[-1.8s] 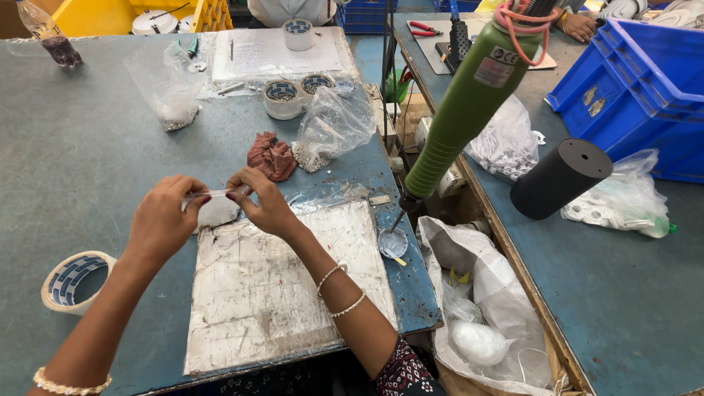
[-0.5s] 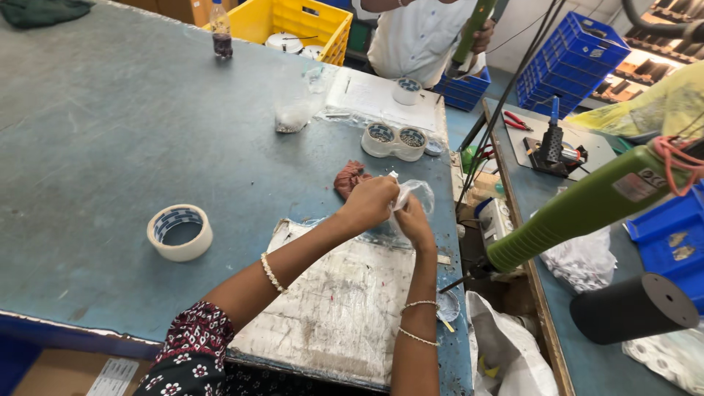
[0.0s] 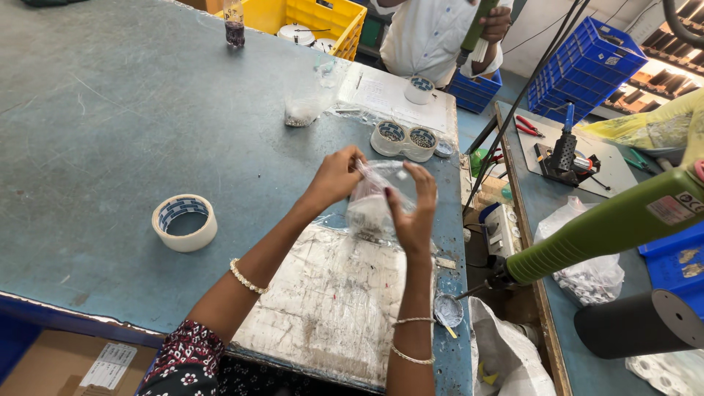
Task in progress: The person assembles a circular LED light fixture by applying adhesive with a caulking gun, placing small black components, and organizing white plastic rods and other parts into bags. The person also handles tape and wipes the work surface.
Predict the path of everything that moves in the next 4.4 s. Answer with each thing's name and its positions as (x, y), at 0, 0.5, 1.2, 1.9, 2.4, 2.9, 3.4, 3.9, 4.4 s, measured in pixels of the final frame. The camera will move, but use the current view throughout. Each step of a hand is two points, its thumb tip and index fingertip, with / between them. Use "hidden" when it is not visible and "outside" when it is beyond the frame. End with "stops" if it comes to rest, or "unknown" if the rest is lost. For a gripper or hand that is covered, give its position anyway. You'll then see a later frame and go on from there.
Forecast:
large clear plastic bag of screws: (380, 202) (374, 208) (360, 212) (354, 206) (339, 186) (333, 135) (333, 127) stops
smaller clear plastic bag of small parts: (307, 101) (307, 101) (319, 112) (322, 188) (312, 185) (299, 135) (305, 131) stops
reddish-brown cloth rag: (360, 175) (360, 175) (360, 175) (360, 175) (360, 175) (358, 183) (395, 199) (353, 251) (314, 280)
left hand: (363, 172)/(363, 164) (349, 160)/(345, 133) (332, 95)/(322, 91) (338, 179)/(328, 170) (333, 159)/(332, 146) (334, 125)/(309, 99) (390, 209)/(400, 194) (357, 240)/(355, 224) (214, 225)/(196, 197)
right hand: (386, 190)/(406, 168) (395, 194)/(392, 192) (382, 211)/(380, 195) (356, 198)/(370, 186) (384, 183)/(375, 178) (369, 199)/(376, 190) (367, 189)/(370, 177) (340, 257)/(348, 220) (303, 286)/(297, 296)

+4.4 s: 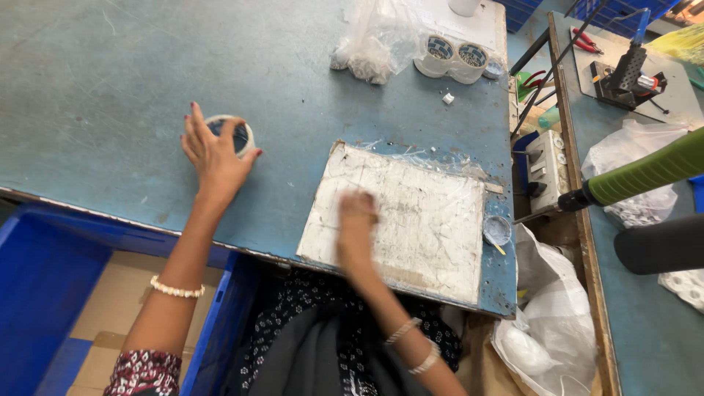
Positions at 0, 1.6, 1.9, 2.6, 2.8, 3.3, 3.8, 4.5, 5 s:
reddish-brown cloth rag: (361, 206) (190, 238) (365, 93) (304, 141) (232, 229) (277, 227) (431, 234) (388, 190) (377, 177)
roll of clear tape: (230, 137) outside outside outside outside outside (343, 189) (361, 192) (363, 185)
left hand: (260, 154)/(240, 125) (27, 259)/outside outside outside outside outside (358, 214)/(344, 188) (346, 213)/(324, 182) (323, 214)/(311, 186)
right hand: (351, 211)/(345, 220) (248, 233)/(201, 230) (356, 63)/(346, 72) (307, 174)/(292, 168) (280, 280)/(244, 264) (288, 271)/(259, 261) (440, 232)/(430, 215) (384, 189)/(372, 173) (352, 211)/(351, 187)

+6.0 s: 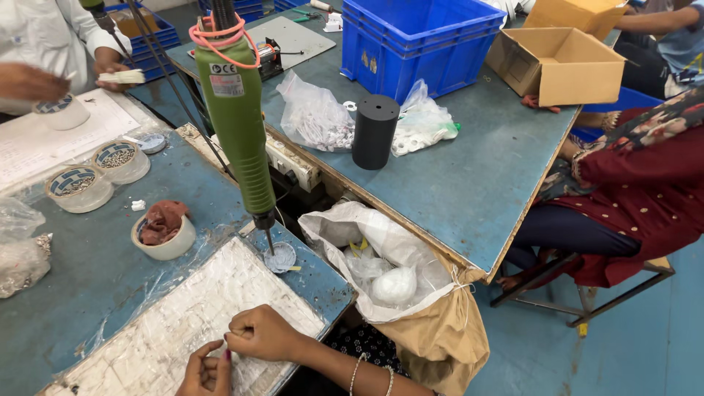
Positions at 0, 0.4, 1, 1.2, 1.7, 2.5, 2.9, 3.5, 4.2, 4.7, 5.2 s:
left hand: (223, 352)/(216, 343) (231, 362)/(221, 345) (231, 362)/(225, 347) (230, 362)/(224, 347) (228, 361)/(223, 346) (286, 387)/(272, 331) (279, 383)/(264, 330) (260, 380)/(236, 362) (261, 373)/(235, 364) (238, 384)/(216, 370) unknown
right hand: (226, 339)/(257, 341) (219, 356)/(239, 351) (220, 354)/(237, 351) (221, 354)/(238, 351) (219, 354)/(238, 351) outside outside outside outside outside (433, 388)/outside

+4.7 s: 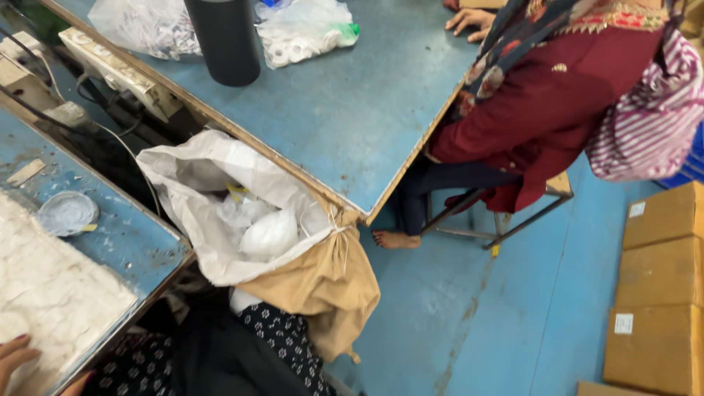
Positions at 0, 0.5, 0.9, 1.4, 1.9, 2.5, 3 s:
right hand: (339, 351)/(344, 359) (343, 325)/(348, 330) (352, 323)/(357, 327) (358, 393)/(363, 393) (189, 328)/(187, 319) (118, 306)/(99, 302) (168, 305)/(118, 285)

